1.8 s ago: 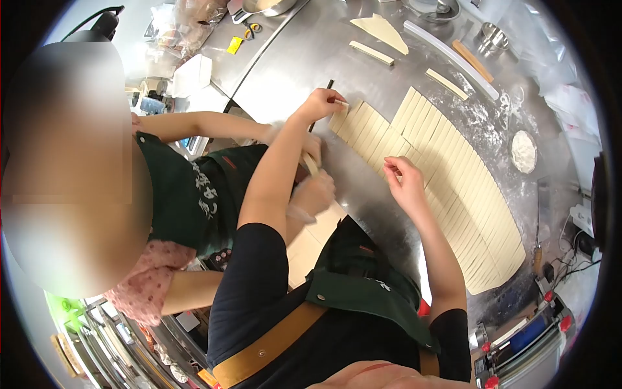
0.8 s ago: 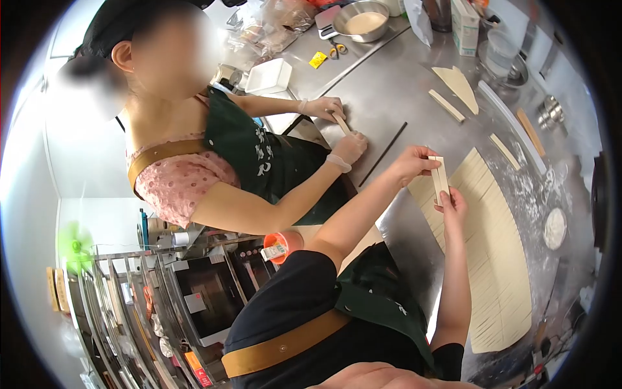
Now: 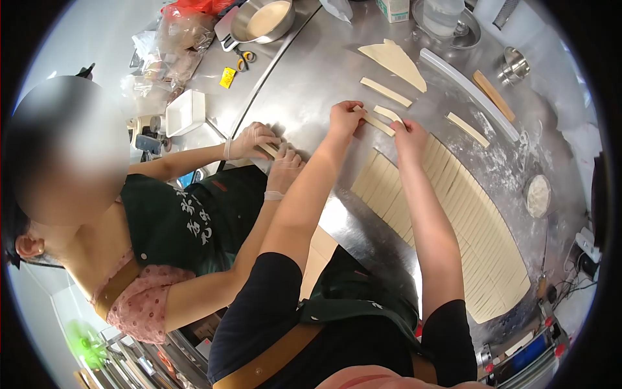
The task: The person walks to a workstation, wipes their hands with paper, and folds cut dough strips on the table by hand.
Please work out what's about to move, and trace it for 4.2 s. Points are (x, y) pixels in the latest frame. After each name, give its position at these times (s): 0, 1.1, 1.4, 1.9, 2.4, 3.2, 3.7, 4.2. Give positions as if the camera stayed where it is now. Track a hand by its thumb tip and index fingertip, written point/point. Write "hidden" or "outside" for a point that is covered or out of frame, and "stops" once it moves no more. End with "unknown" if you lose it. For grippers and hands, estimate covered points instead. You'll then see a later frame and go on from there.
pale dough strip: (363, 169) (363, 169) (363, 169) (363, 169) (363, 169) (354, 195) (371, 131) (371, 120)
left hand: (364, 111)/(362, 105) (359, 112)/(357, 110) (356, 112)/(355, 104) (358, 116)/(363, 114) (370, 147)/(379, 142) (343, 196)/(348, 191) (357, 123)/(353, 120) (357, 108)/(353, 107)
right hand: (394, 122)/(396, 122) (386, 127)/(389, 125) (387, 130)/(391, 128) (390, 138)/(395, 133) (398, 147)/(404, 137) (346, 202)/(352, 186) (382, 140)/(385, 136) (386, 128)/(387, 126)

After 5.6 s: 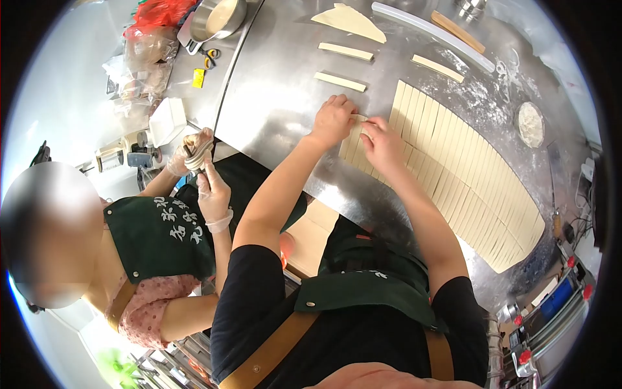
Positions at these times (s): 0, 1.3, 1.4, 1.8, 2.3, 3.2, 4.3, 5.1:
pale dough strip: (358, 120) (331, 125) (338, 111) (335, 82) (337, 80) (342, 81) stops
pale dough strip: hidden hidden hidden (354, 140) (354, 140) (354, 140) (361, 131) (379, 200)
left hand: (350, 118)/(353, 113) (318, 117)/(317, 112) (319, 102)/(318, 99) (319, 75)/(317, 76) (314, 74)/(310, 68) (357, 122)/(366, 114) (356, 138)/(354, 132) (359, 191)/(356, 185)
right hand: (364, 136)/(364, 126) (343, 138)/(341, 133) (351, 120)/(351, 116) (353, 84)/(354, 82) (355, 86)/(358, 82) (399, 135)/(405, 126) (374, 127)/(370, 121) (388, 213)/(391, 206)

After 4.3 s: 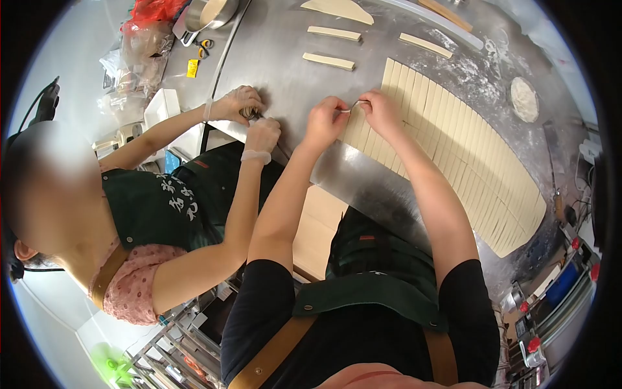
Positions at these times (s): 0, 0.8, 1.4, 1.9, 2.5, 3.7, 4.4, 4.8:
pale dough strip: (351, 108) (373, 179) (375, 178) (374, 180) hidden hidden hidden hidden
pale dough strip: hidden (353, 119) (353, 119) (357, 113) (358, 190) (369, 189) stops
left hand: (346, 113)/(343, 108) (352, 169)/(348, 163) (356, 100)/(358, 97) (354, 104)/(355, 100) (347, 191)/(349, 186) (353, 187)/(357, 176) (352, 136)/(361, 122) (356, 108)/(357, 103)
right hand: (364, 104)/(360, 98) (383, 191)/(385, 184) (394, 195)/(397, 187) (376, 138)/(369, 107) (360, 198)/(362, 177) (383, 202)/(388, 193) (385, 202)/(392, 193) (389, 200)/(395, 192)

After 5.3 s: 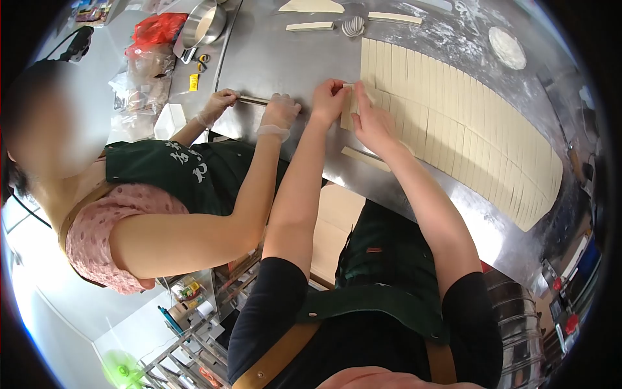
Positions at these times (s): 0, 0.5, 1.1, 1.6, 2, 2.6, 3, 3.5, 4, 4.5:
pale dough strip: (347, 100) (350, 93) (334, 137) (360, 164) (358, 160) (361, 160) (375, 164) (372, 161) (366, 161) (367, 163)
pale dough strip: (352, 107) (352, 107) (352, 107) (352, 107) (352, 107) (352, 107) (352, 107) (352, 107) (351, 108) (348, 123)
left hand: (348, 89)/(347, 86) (344, 94)/(343, 90) (325, 139)/(323, 132) (341, 158)/(340, 155) (340, 152)/(339, 151) (342, 156)/(337, 145) (363, 168)/(371, 155) (362, 151)/(369, 134) (353, 87)/(349, 82) (343, 125)/(344, 119)
right hand: (360, 119)/(360, 88) (361, 92)/(352, 83) (345, 148)/(338, 133) (375, 173)/(375, 164) (376, 170)/(376, 163) (379, 173)/(382, 163) (382, 174)/(386, 163) (385, 174)/(388, 165) (388, 177)/(390, 165) (386, 176)/(392, 160)

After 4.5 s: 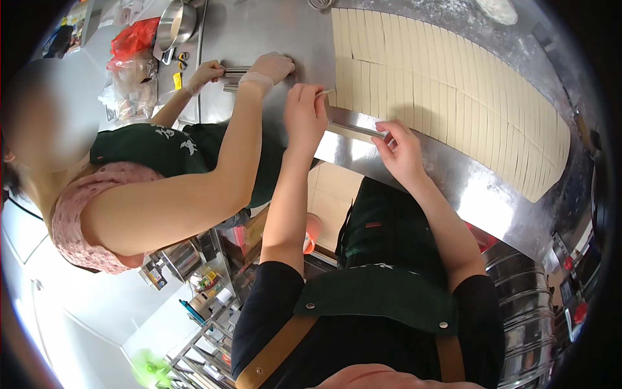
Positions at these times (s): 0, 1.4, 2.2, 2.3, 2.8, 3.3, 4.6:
pale dough strip: (326, 93) (351, 128) (371, 134) (373, 134) (373, 136) (358, 130) (358, 130)
pale dough strip: (337, 33) (337, 33) (337, 33) (337, 33) (337, 33) (337, 33) (326, 58)
left hand: (320, 96)/(320, 89) (328, 123)/(324, 120) (371, 142)/(380, 129) (371, 142)/(379, 129) (371, 143)/(379, 124) (334, 40)/(326, 33) (329, 56)/(324, 53)
right hand: (374, 144)/(378, 126) (370, 137)/(370, 128) (402, 149)/(401, 144) (402, 150)/(401, 145) (381, 147)/(385, 126) (399, 151)/(406, 142) (398, 137)/(401, 126)

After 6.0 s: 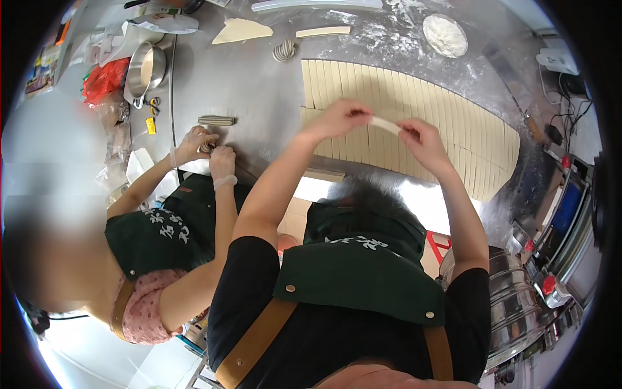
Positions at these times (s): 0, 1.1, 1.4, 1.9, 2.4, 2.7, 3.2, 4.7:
pale dough strip: (386, 124) (375, 52) (375, 52) (375, 52) hidden hidden hidden hidden
pale dough strip: (306, 84) (306, 84) (304, 83) (320, 98) (380, 53) (379, 51) (388, 52) (384, 50)
pale dough strip: (313, 84) (313, 84) (313, 84) (313, 84) (313, 84) (313, 84) (313, 84) (310, 100)
left hand: (368, 121)/(370, 117) (299, 70)/(290, 66) (304, 66)/(296, 67) (318, 95)/(313, 91) (359, 48)/(353, 47) (356, 46)/(351, 46) (364, 54)/(370, 43) (303, 98)/(303, 93)
right hand: (401, 133)/(399, 126) (393, 105)/(394, 101) (389, 121)/(390, 117) (334, 117)/(334, 98) (402, 58)/(401, 54) (401, 55)/(401, 51) (403, 64)/(405, 56) (333, 100)/(334, 85)

